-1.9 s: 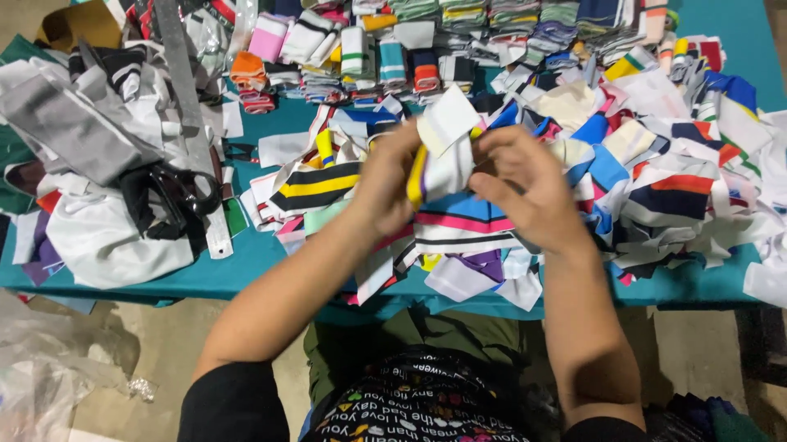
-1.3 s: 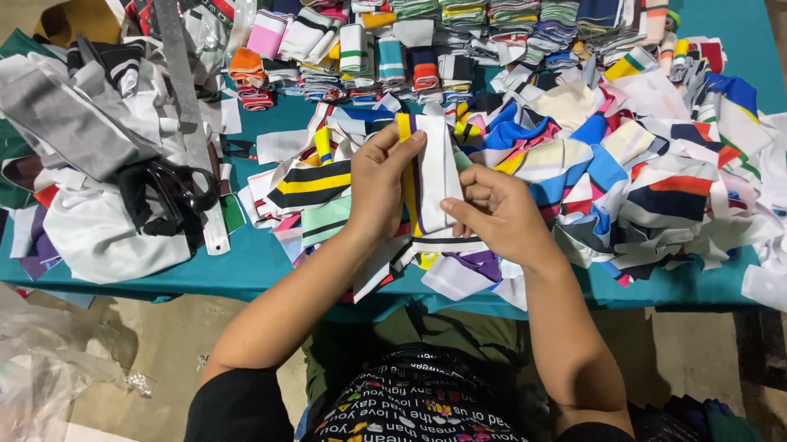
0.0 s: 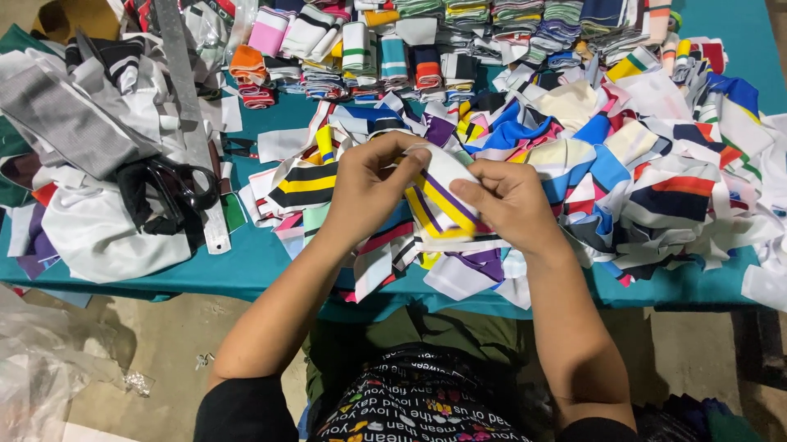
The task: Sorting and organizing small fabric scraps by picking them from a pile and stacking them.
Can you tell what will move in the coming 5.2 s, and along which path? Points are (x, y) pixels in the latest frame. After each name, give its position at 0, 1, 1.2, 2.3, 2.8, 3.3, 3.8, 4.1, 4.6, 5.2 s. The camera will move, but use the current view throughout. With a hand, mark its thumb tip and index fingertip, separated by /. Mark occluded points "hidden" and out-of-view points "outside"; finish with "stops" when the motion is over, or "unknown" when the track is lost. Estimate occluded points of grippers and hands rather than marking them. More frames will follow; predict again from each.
white fabric strip with yellow and purple stripes: (443, 196) (448, 194) (444, 200) (437, 201) (437, 203) (431, 189) (422, 178) (421, 148) (411, 149) (434, 157)
left hand: (422, 154)/(435, 145) (438, 190)/(446, 185) (438, 193)/(452, 189) (437, 178)/(444, 158) (438, 166)/(441, 159) (436, 154)/(439, 147) (433, 138)/(438, 134) (412, 82)/(412, 83) (311, 82)/(313, 86) (328, 119)/(328, 113)
right hand: (450, 180)/(449, 193) (466, 163)/(457, 139) (456, 175)/(465, 111) (440, 182)/(449, 119) (446, 183)/(450, 125) (482, 174)/(481, 167) (423, 205)/(434, 179) (437, 226)/(420, 201) (512, 221)/(493, 208) (533, 185)/(545, 145)

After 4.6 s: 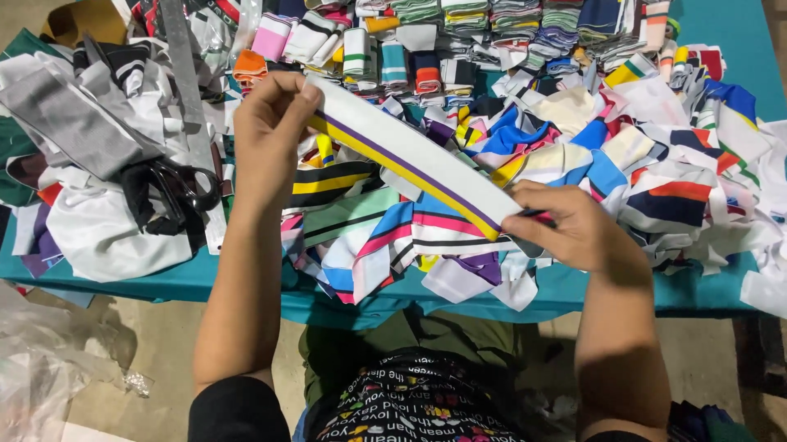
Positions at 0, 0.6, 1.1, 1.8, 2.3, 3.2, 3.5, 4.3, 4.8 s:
white fabric strip with yellow and purple stripes: (409, 156) (433, 164) (452, 163) (441, 178) (464, 176) (464, 179) (464, 181) (419, 203) (378, 222)
left hand: (313, 91)/(315, 95) (329, 126)/(329, 121) (354, 144)/(346, 135) (401, 171)/(401, 158) (433, 218)/(448, 192) (393, 193)/(394, 189) (385, 201)/(383, 198) (376, 217)/(384, 201) (373, 196)/(384, 201)
right hand: (508, 227)/(490, 214) (530, 191)/(541, 152) (554, 166)/(553, 157) (460, 161)/(468, 152) (484, 155)/(486, 151) (551, 147)/(555, 143) (551, 147)/(555, 143) (465, 168)/(468, 156) (382, 209)/(371, 199)

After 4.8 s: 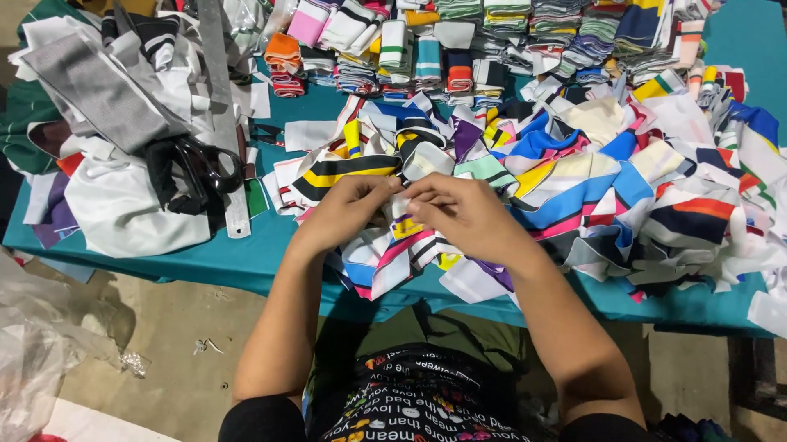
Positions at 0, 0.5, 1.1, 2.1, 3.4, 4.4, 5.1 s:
white fabric strip with yellow and purple stripes: (403, 217) (457, 215) (488, 177) (509, 164) (486, 154) (493, 156) (495, 159)
left hand: (399, 190)/(408, 196) (452, 203)/(472, 198) (470, 173)/(480, 162) (484, 186)/(497, 178) (481, 154)/(483, 153) (482, 168)/(488, 154) (484, 173)/(489, 161)
right hand: (411, 204)/(400, 194) (469, 210)/(448, 158) (493, 186)/(487, 175) (522, 146)/(524, 142) (494, 164)/(496, 147) (508, 156)/(494, 156) (506, 155)/(482, 132)

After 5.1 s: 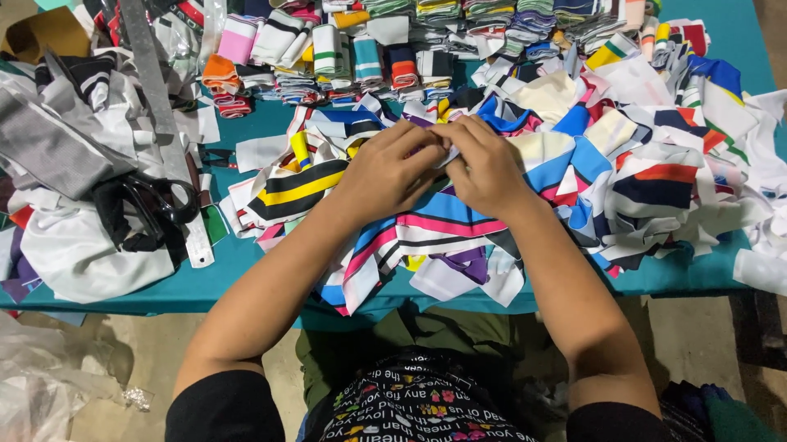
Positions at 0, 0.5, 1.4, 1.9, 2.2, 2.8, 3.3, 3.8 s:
white fabric strip with yellow and purple stripes: (448, 155) (432, 144) (438, 137) (432, 145) (433, 146) (430, 144) (432, 138) (405, 57)
left hand: (440, 170)/(442, 158) (435, 149)/(445, 138) (426, 145)/(439, 135) (424, 146)/(435, 143) (427, 146)/(438, 141) (430, 141)/(438, 130) (422, 131)/(420, 103) (419, 122)/(420, 127)
right hand: (459, 149)/(430, 129) (453, 141)/(448, 134) (448, 141)/(445, 132) (446, 150)/(440, 149) (446, 148)/(439, 151) (441, 156)/(443, 137) (445, 151)/(441, 135) (410, 59)/(416, 58)

